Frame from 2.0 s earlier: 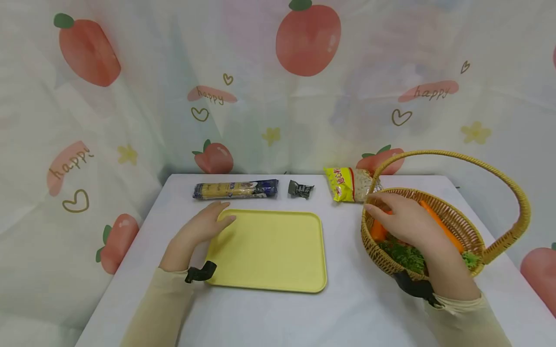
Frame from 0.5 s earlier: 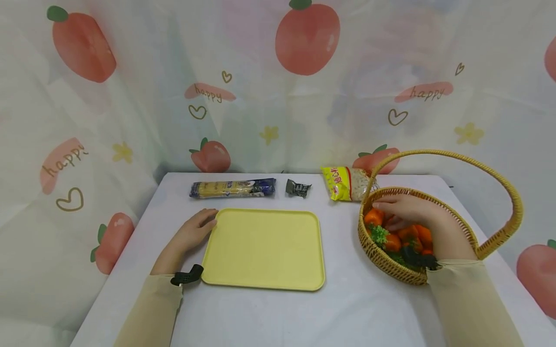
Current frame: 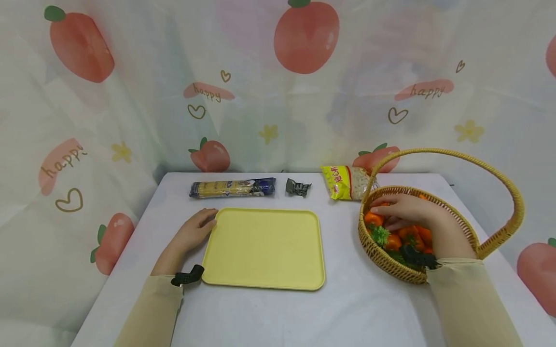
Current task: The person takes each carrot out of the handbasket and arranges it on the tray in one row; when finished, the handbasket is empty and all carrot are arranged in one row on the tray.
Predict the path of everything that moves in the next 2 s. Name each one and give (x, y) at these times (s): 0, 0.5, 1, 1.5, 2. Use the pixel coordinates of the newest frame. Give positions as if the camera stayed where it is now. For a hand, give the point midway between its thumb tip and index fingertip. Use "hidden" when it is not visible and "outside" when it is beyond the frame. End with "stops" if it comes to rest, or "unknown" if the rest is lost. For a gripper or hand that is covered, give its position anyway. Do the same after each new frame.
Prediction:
orange carrot with green leaves: (375, 218) (376, 216) (383, 217) (391, 207) (390, 203)
right hand: (379, 210) (376, 209) (388, 207) (394, 198) (399, 192)

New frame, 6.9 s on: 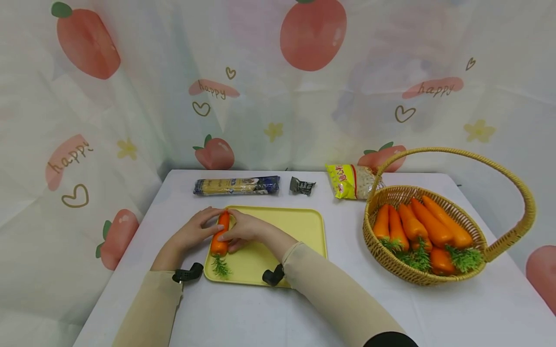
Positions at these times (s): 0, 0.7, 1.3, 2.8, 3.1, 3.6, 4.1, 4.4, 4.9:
orange carrot with green leaves: (412, 225) (412, 225) (412, 225) (412, 225) (410, 224) (404, 221) stops
right hand: (233, 223) (234, 220) (282, 202) (417, 200) (415, 204) (409, 207) stops

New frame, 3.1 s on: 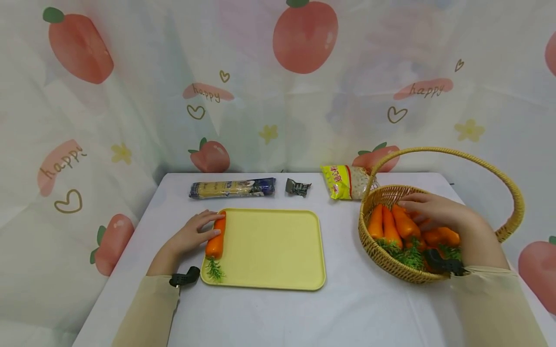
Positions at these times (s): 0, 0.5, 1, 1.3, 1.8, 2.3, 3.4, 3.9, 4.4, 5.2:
orange carrot with green leaves: (404, 223) (398, 220) (396, 220) (396, 220) (396, 219) (396, 217) (399, 206) (389, 215) (374, 219) (319, 215)
right hand: (408, 203) (403, 207) (401, 207) (401, 207) (400, 206) (401, 206) (407, 191) (398, 198) (381, 203) (326, 200)

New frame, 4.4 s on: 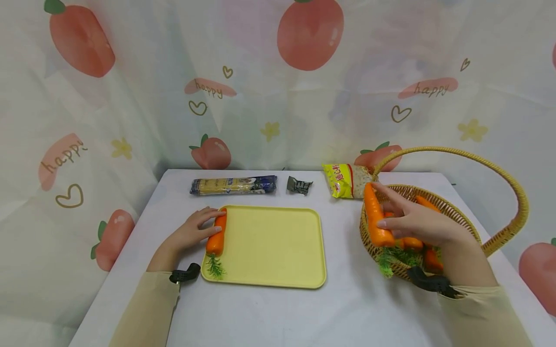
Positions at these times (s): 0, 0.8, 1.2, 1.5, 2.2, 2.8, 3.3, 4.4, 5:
orange carrot with green leaves: (376, 219) (321, 214) (293, 220) (276, 223) (254, 230) (240, 232) (232, 235) stops
right hand: (384, 203) (328, 198) (301, 205) (284, 210) (263, 217) (248, 220) (241, 223) (241, 223) (250, 220)

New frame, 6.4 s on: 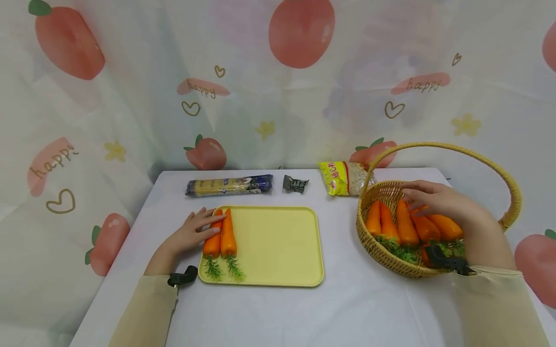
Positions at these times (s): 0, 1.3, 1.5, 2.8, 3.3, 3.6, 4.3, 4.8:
orange carrot with green leaves: (442, 224) (425, 218) (419, 217) (399, 210) (402, 205) (405, 198) (405, 188) (380, 199)
right hand: (410, 189) (426, 198) (416, 198) (406, 200) (410, 193) (415, 185) (419, 174) (394, 185)

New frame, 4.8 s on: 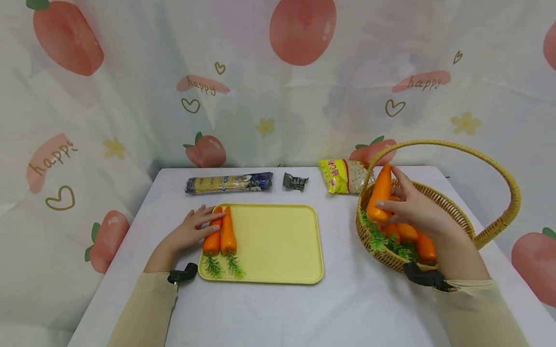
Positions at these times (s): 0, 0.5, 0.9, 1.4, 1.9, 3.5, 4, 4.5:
orange carrot with green leaves: (381, 198) (368, 204) (355, 209) (330, 208) (297, 214) (247, 231) (242, 234) (242, 233)
right hand: (394, 183) (380, 189) (365, 195) (337, 195) (303, 200) (254, 219) (251, 224) (253, 224)

